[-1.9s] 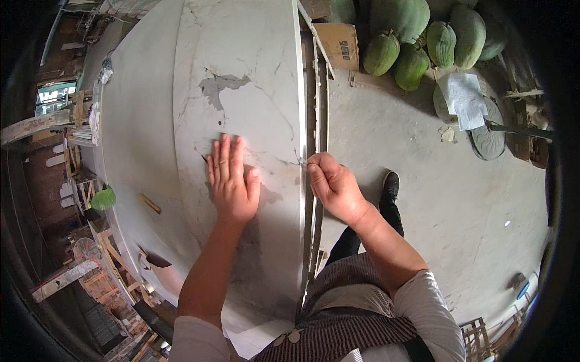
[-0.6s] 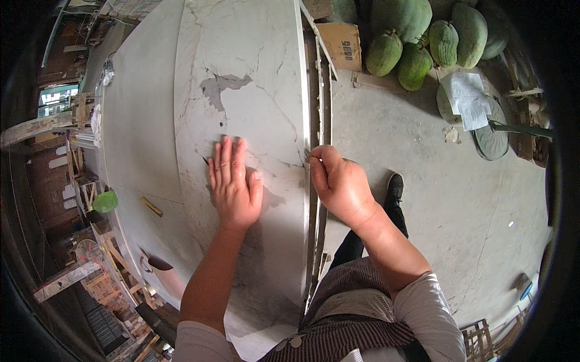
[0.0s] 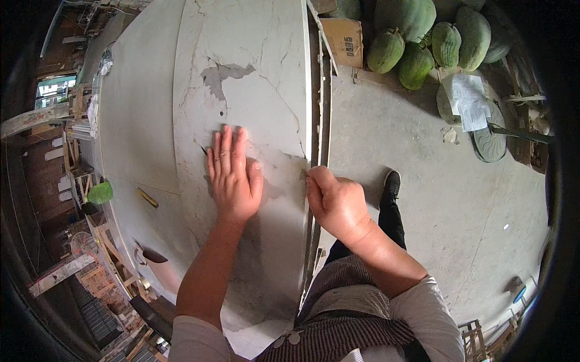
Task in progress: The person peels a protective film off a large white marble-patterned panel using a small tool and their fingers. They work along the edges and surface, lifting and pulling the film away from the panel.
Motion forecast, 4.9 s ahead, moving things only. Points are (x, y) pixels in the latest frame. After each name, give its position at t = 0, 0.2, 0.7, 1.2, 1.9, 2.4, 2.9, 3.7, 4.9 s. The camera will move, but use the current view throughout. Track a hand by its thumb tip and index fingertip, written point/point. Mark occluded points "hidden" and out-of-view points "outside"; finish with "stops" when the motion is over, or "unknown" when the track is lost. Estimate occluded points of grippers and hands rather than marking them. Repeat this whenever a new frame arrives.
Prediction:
small metal scraper blade: (304, 174) (307, 161) (301, 172) (300, 207) (301, 232) (297, 51) (301, 206) (311, 179) outside
right hand: (312, 182)/(315, 178) (314, 172)/(317, 167) (310, 179)/(311, 174) (309, 212)/(312, 210) (312, 223)/(310, 217) (306, 58)/(312, 60) (311, 201)/(307, 195) (323, 161)/(315, 158) outside

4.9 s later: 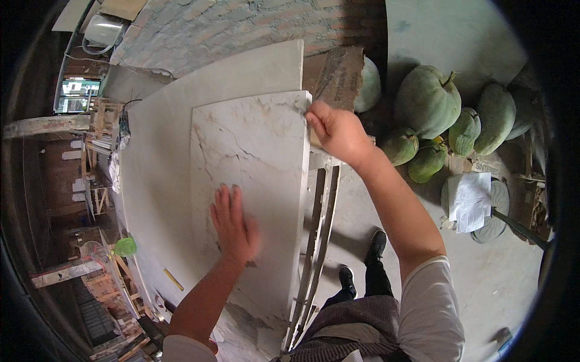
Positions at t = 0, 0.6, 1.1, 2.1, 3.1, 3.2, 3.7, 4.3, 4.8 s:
small metal scraper blade: (302, 110) (297, 208) hidden hidden hidden hidden (246, 354) hidden hidden
left hand: (251, 216)/(235, 189) (249, 214)/(234, 186) (249, 213)/(235, 187) (258, 199)/(237, 182) outside outside (387, 350)/(390, 349) outside outside
right hand: (309, 117)/(316, 119) (303, 214)/(309, 210) (312, 319)/(320, 312) (363, 328)/(367, 323) outside outside (249, 355)/(242, 353) outside outside

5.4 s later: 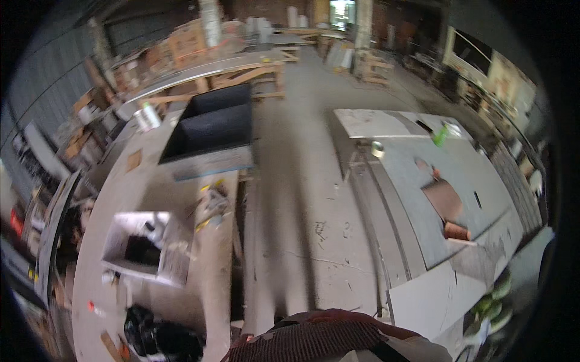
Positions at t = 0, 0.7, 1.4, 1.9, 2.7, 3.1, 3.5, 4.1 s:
left hand: (258, 327)/(257, 326) (284, 222)/(279, 223) (293, 120)/(296, 120) (289, 116)/(289, 117) (301, 106)/(300, 106) (351, 94)/(350, 94) (378, 104)/(378, 104) (447, 125)/(448, 126)
right hand: (308, 316)/(305, 312) (328, 198)/(323, 200) (320, 136)/(317, 135) (308, 112)/(308, 112) (337, 88)/(338, 89) (359, 88)/(360, 90) (399, 94)/(399, 96) (413, 118)/(411, 121)

